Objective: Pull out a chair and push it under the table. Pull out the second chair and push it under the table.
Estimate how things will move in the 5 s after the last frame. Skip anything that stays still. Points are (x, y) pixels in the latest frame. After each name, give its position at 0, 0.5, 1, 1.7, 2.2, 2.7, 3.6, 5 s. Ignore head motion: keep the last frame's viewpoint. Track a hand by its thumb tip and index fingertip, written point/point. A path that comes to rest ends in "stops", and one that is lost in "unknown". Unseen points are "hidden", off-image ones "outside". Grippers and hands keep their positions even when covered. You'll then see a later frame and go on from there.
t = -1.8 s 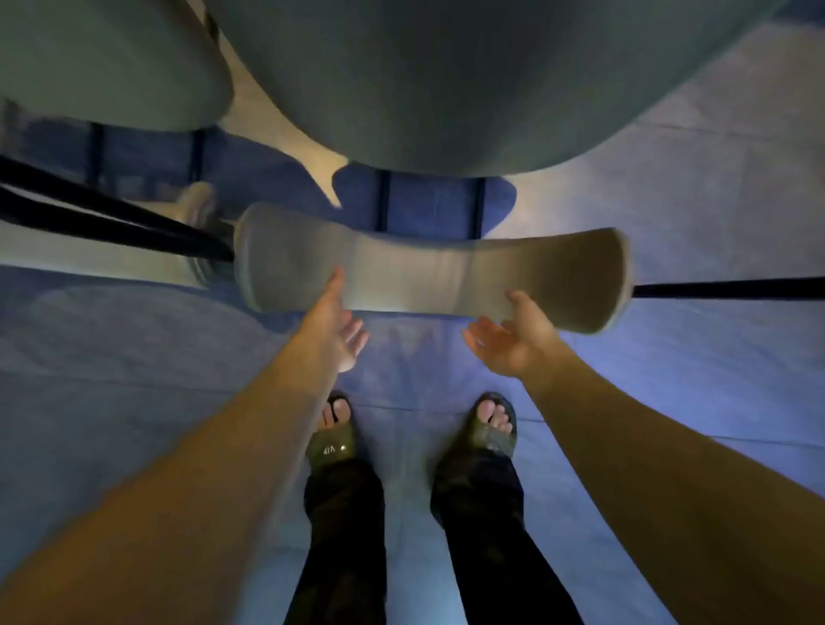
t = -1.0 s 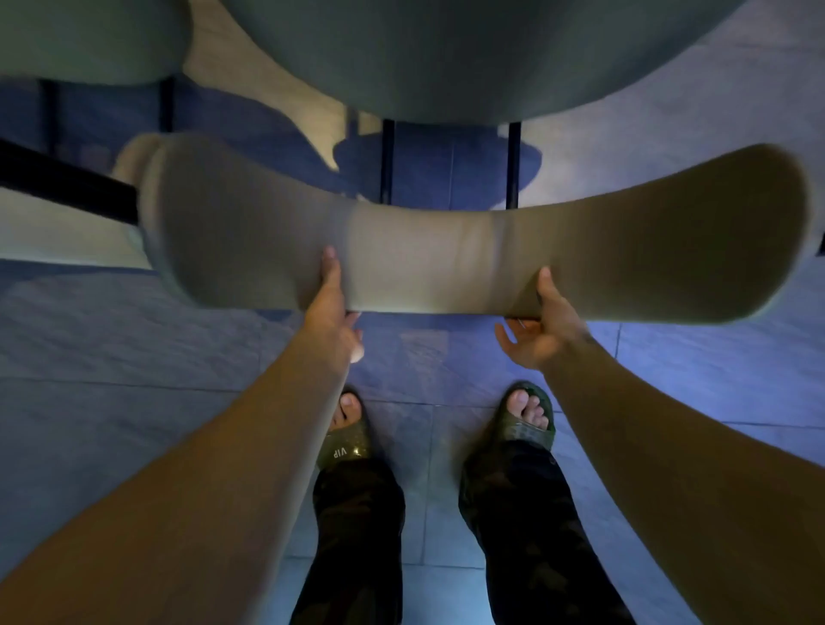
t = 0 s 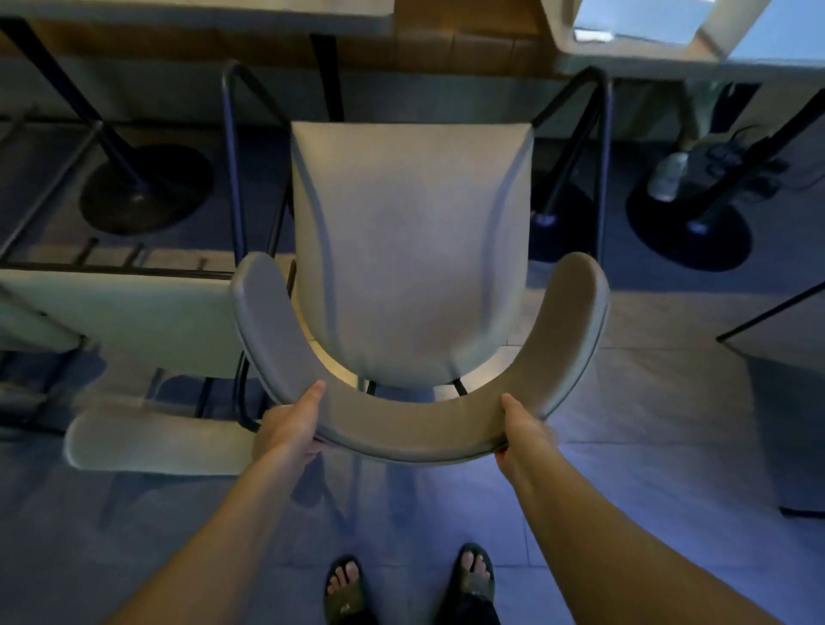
beige padded chair with black metal frame: (412, 283) (410, 281) (410, 279) (424, 275) (446, 271) (462, 284) stops
beige padded chair with black metal frame: (129, 329) (129, 329) (129, 329) (129, 329) (129, 329) (129, 329) (239, 369) (183, 343)
left hand: (323, 379)/(308, 404) (319, 301)/(312, 320) (321, 270)/(319, 290) (316, 248)/(323, 292) (184, 310)/(204, 327) (49, 424)/(57, 433) (155, 448)/(169, 464) (75, 453)/(97, 470)
right hand: (502, 390)/(511, 412) (514, 317)/(512, 328) (510, 286)/(506, 299) (320, 283)/(326, 297) (327, 304)/(371, 268) (162, 422)/(168, 426) (248, 458)/(243, 472) (196, 465)/(206, 481)

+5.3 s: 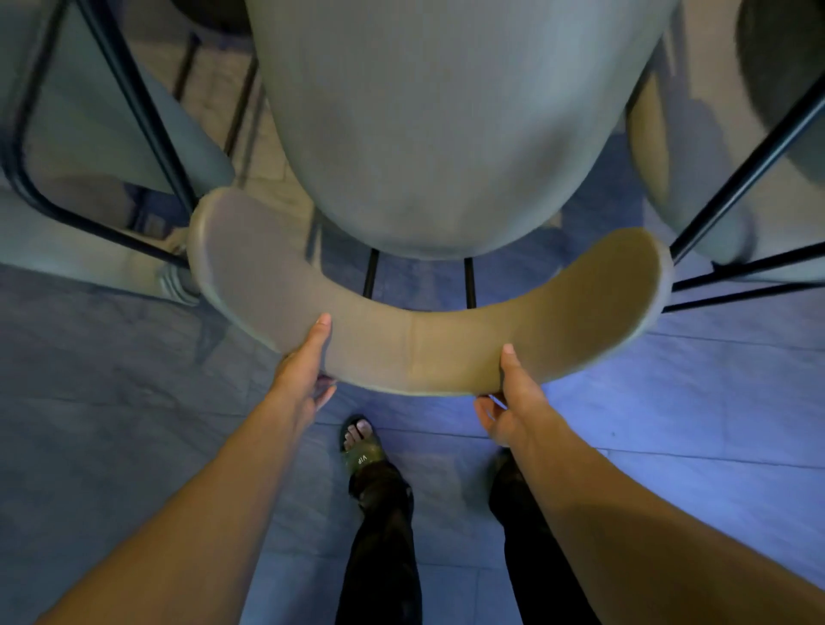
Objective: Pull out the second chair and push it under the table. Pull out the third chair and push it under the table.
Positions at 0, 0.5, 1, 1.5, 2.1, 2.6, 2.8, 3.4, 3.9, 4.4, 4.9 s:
beige padded chair with black metal frame: (438, 155) (442, 93) (431, 74) (430, 75) (424, 49) (433, 47) (432, 52) (434, 55) (463, 61) stops
left hand: (324, 312)/(330, 337) (311, 274)/(306, 307) (282, 159)/(281, 205) (253, 57)/(257, 129) outside outside outside outside outside outside (67, 233)/(96, 266)
right hand: (502, 342)/(496, 362) (537, 304)/(530, 332) (597, 194)/(599, 217) (603, 137)/(586, 170) outside/(628, 28) outside/(650, 14) outside/(655, 7) outside outside/(196, 47) outside (146, 268)/(139, 282)

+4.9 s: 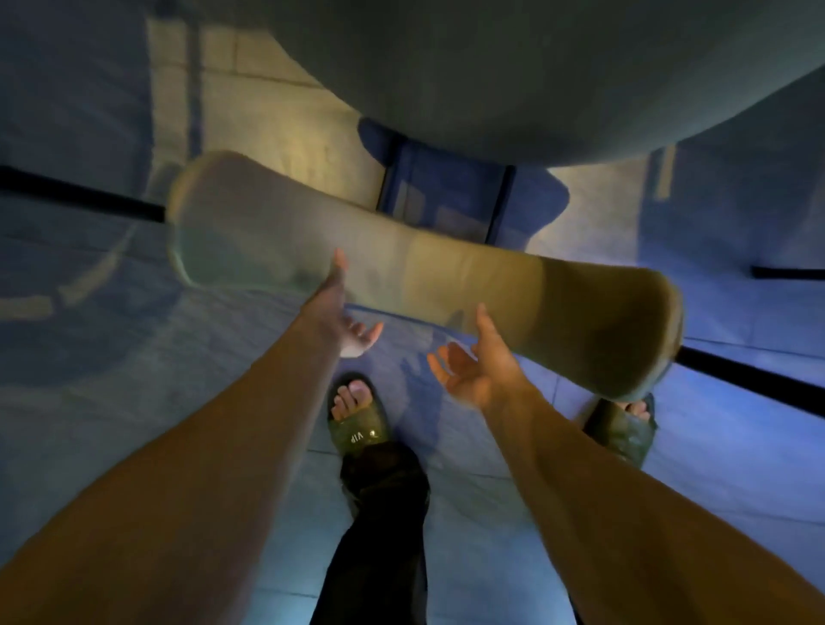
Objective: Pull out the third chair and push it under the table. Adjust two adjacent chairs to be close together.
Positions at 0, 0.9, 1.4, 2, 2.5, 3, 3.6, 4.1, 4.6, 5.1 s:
beige padded chair with black metal frame: (516, 90) (530, 68) outside hidden hidden hidden hidden hidden hidden hidden
left hand: (349, 241)/(363, 284) (339, 254)/(355, 280) (312, 261)/(308, 298) unknown
right hand: (471, 303)/(458, 326) (519, 300)/(492, 319) (664, 341)/(610, 368) unknown

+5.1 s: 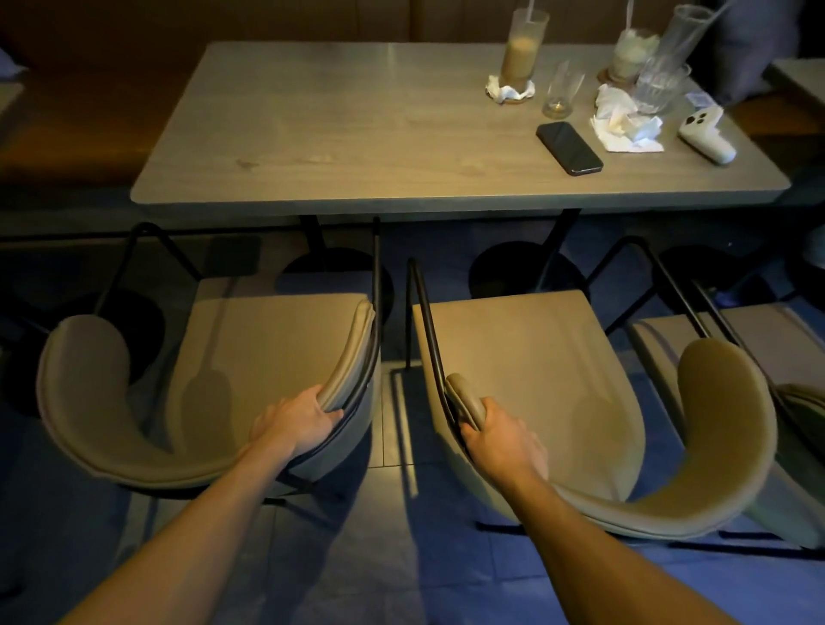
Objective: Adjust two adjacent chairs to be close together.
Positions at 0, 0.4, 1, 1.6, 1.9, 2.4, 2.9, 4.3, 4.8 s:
beige padded chair with black metal frame: (786, 387) (786, 387) (786, 387) (786, 387) (786, 387) (786, 387) (786, 387) outside outside
beige padded chair with black metal frame: (541, 393) (539, 396) (536, 395) (538, 399) (524, 398) (526, 397) (524, 402) (533, 405) (533, 405)
beige padded chair with black metal frame: (264, 380) (280, 412) (282, 432) (284, 431) (284, 432) (284, 431) (284, 432) (349, 419) (349, 419)
left hand: (346, 401)/(331, 392) (369, 465)/(359, 437) (387, 484)/(365, 466) (389, 474)/(377, 473) (387, 475)/(377, 482) (386, 477)/(372, 473) (391, 472)/(374, 462) (806, 469)/(718, 461) (788, 434)/(699, 440)
right hand: (460, 421)/(471, 414) (462, 419)/(473, 416) (455, 429)/(472, 425) (481, 466)/(481, 427) (456, 457)/(457, 426) (457, 461)/(461, 427) (455, 460)/(465, 441) outside outside

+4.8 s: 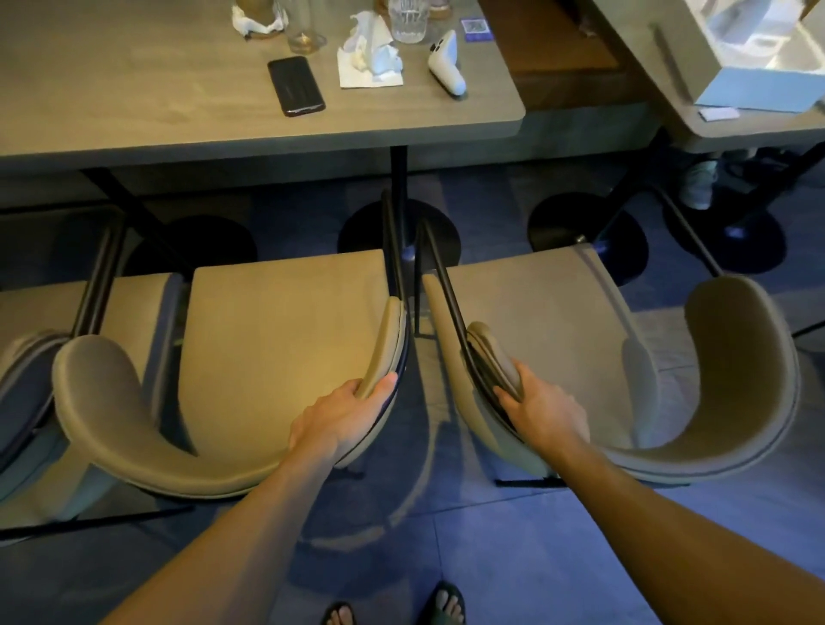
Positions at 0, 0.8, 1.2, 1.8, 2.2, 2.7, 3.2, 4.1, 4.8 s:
beige padded chair with black metal frame: (561, 361) (529, 335) (518, 311) (516, 318) (515, 321) (513, 322) (514, 331) (469, 333) (469, 333)
beige padded chair with black metal frame: (286, 367) (286, 367) (286, 367) (286, 367) (286, 367) (286, 367) (284, 358) (253, 366) (253, 366)
left hand: (393, 367)/(368, 381) (390, 364)/(372, 378) (390, 364)/(372, 377) (389, 363)/(373, 379) (389, 362)/(373, 380) (389, 364)/(375, 385) (389, 364)/(374, 384) (92, 373)/(29, 375) (89, 376)/(66, 382)
right hand: (498, 380)/(506, 354) (456, 358)/(466, 339) (441, 318)/(454, 315) (439, 329)/(452, 324) (440, 329)/(453, 329) (441, 334)/(456, 334) (435, 338)/(448, 335) (365, 356)/(397, 360) (375, 358)/(400, 351)

